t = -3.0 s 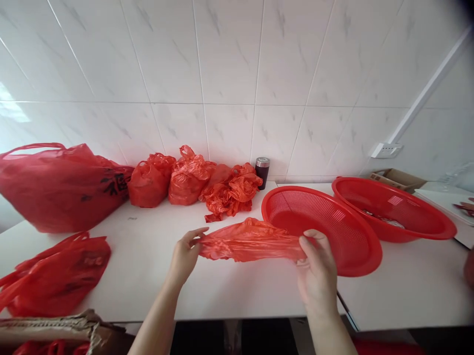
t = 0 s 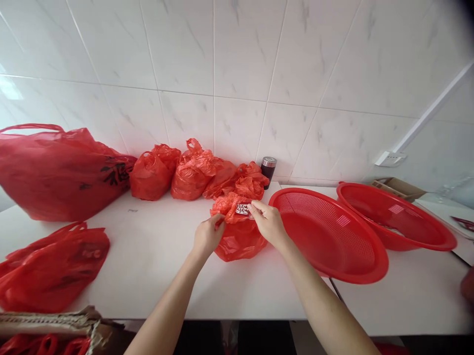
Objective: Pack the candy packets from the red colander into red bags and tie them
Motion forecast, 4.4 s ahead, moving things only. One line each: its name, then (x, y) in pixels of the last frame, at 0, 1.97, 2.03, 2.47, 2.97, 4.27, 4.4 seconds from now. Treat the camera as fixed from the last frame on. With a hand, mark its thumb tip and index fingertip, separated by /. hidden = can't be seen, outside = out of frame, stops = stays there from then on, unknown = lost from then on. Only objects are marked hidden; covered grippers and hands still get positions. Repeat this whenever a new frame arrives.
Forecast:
thin red plastic bag: (240, 237) (233, 251) (234, 254) (235, 275) (237, 267) (258, 260) (273, 258)
bunch of crumpled red bags: (244, 185) (244, 185) (244, 185) (233, 198) (210, 197) (253, 187) (253, 187)
red plastic colander: (395, 217) (395, 217) (395, 217) (395, 217) (395, 217) (403, 198) (412, 185)
red candy packet with white label: (242, 209) hidden hidden (244, 265) (244, 265) (264, 258) hidden
left hand: (224, 222)/(229, 221) (218, 241)/(221, 247) (217, 241)/(221, 246) (222, 258)/(227, 258) (217, 257)/(223, 259) (255, 244)/(255, 247) (273, 234)/(273, 240)

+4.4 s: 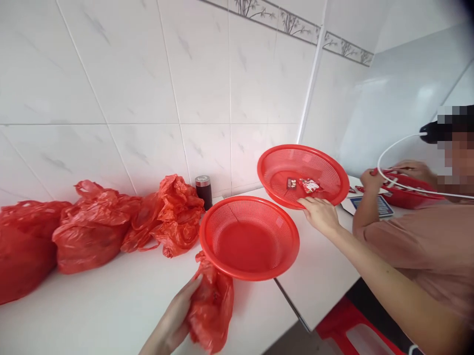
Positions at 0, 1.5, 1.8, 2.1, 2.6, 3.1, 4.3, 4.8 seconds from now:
thin red plastic bag: (211, 306) hidden outside outside outside outside outside outside
red plastic colander: (303, 177) (254, 257) (249, 252) stops
red candy packet with white label: hidden hidden outside (154, 354) outside outside outside outside
red and gold candy packet: hidden hidden (230, 289) (239, 255) (194, 279) (165, 314) (150, 343) (156, 340)
small dark red candy packet: hidden (229, 257) (229, 257) (229, 257) (229, 257) (229, 257) (229, 257) (243, 249)
right hand: (306, 207)/(299, 204) (237, 315)/(229, 287) (234, 298)/(224, 284) (241, 263)/(234, 258) (195, 291)/(173, 283) (179, 294)/(168, 307) (158, 321)/(154, 303) (243, 251)/(235, 245)

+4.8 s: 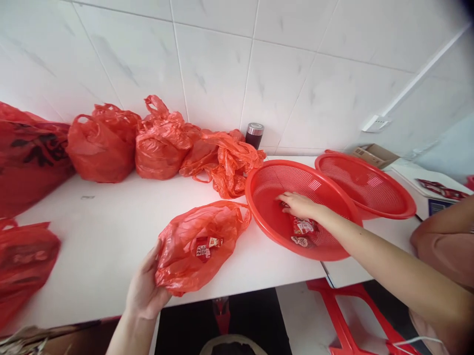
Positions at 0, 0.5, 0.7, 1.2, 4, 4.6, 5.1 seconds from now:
thin red plastic bag: (199, 247) (197, 247) (198, 247) (201, 244) (190, 246) stops
small dark red candy packet: (284, 205) (292, 200) (288, 194) (210, 229) hidden hidden hidden
red and white candy packet: (304, 226) (304, 226) (304, 226) (304, 226) (196, 243) stops
dark candy packet with white label: (300, 241) (300, 241) (300, 241) (300, 241) (195, 218) stops
left hand: (167, 246)/(174, 240) (166, 248)/(174, 240) (167, 249)/(174, 241) (171, 246)/(180, 238) (160, 247)/(163, 246) stops
right hand: (285, 206)/(277, 199) (291, 208)/(288, 202) (286, 193)/(283, 194) (267, 186)/(259, 177) (221, 222)/(214, 219) (211, 236)/(208, 235) (221, 238)/(207, 232)

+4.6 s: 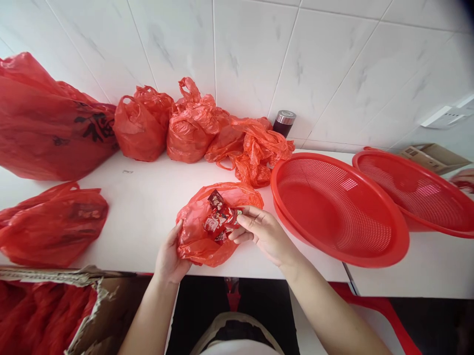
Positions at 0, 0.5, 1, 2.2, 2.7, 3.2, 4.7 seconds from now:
thin red plastic bag: (212, 225) (212, 224) (214, 218) (232, 192) (230, 219) (190, 262) (201, 242)
red plastic colander: (339, 208) (339, 208) (337, 215) (365, 221) stops
left hand: (184, 226)/(190, 222) (186, 224)/(190, 222) (193, 218)/(195, 217) (165, 144)/(170, 143) (159, 215)/(157, 190) (155, 186)/(156, 190) (226, 213)/(232, 220)
right hand: (238, 219)/(234, 218) (246, 223)/(233, 215) (288, 257)/(273, 234) (313, 142)/(297, 138) (306, 184)/(294, 180) (298, 189)/(285, 188) (231, 212)/(226, 201)

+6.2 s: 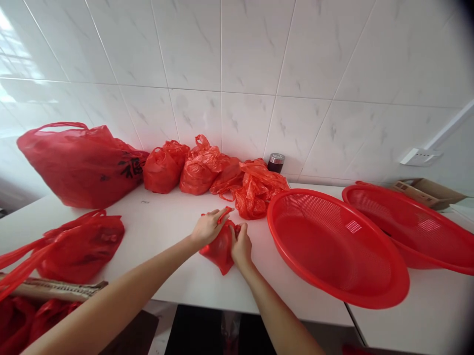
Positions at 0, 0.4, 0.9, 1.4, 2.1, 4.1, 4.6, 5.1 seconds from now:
thin red plastic bag: (221, 245) (226, 240) (226, 238) (225, 237) (233, 241) hidden hidden hidden
left hand: (227, 214)/(233, 208) (212, 215)/(213, 210) (215, 219)/(213, 215) (209, 217)/(209, 214) (229, 230)/(232, 225) unknown
right hand: (233, 226)/(236, 232) (237, 224)/(241, 226) (238, 223)/(241, 226) (245, 222)/(245, 225) (253, 220)/(253, 223) (247, 224)/(247, 221) (272, 257)/(267, 253) (410, 249)/(424, 252)

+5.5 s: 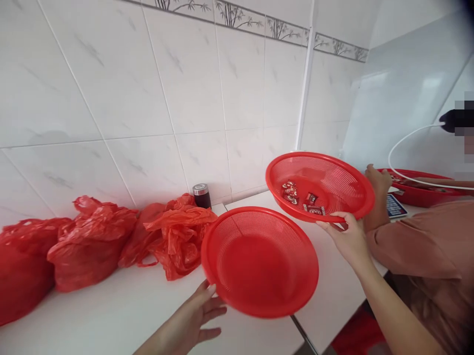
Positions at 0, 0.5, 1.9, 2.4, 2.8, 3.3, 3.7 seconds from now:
bunch of crumpled red bags: (180, 238) (180, 238) hidden hidden (160, 237) (147, 252) (174, 208)
red plastic colander: (260, 260) (303, 232) hidden (272, 231) stops
red plastic colander: (319, 187) (233, 232) (253, 253) (233, 273) (240, 261) (230, 271) (230, 271)
left hand: (214, 281)/(221, 277) (205, 285)/(207, 273) unknown
right hand: (318, 220)/(331, 215) (283, 281)/(289, 259) (297, 300)/(307, 285) (279, 312)/(287, 300) (272, 309)/(273, 280) (156, 291)/(156, 252) (202, 182)/(197, 183)

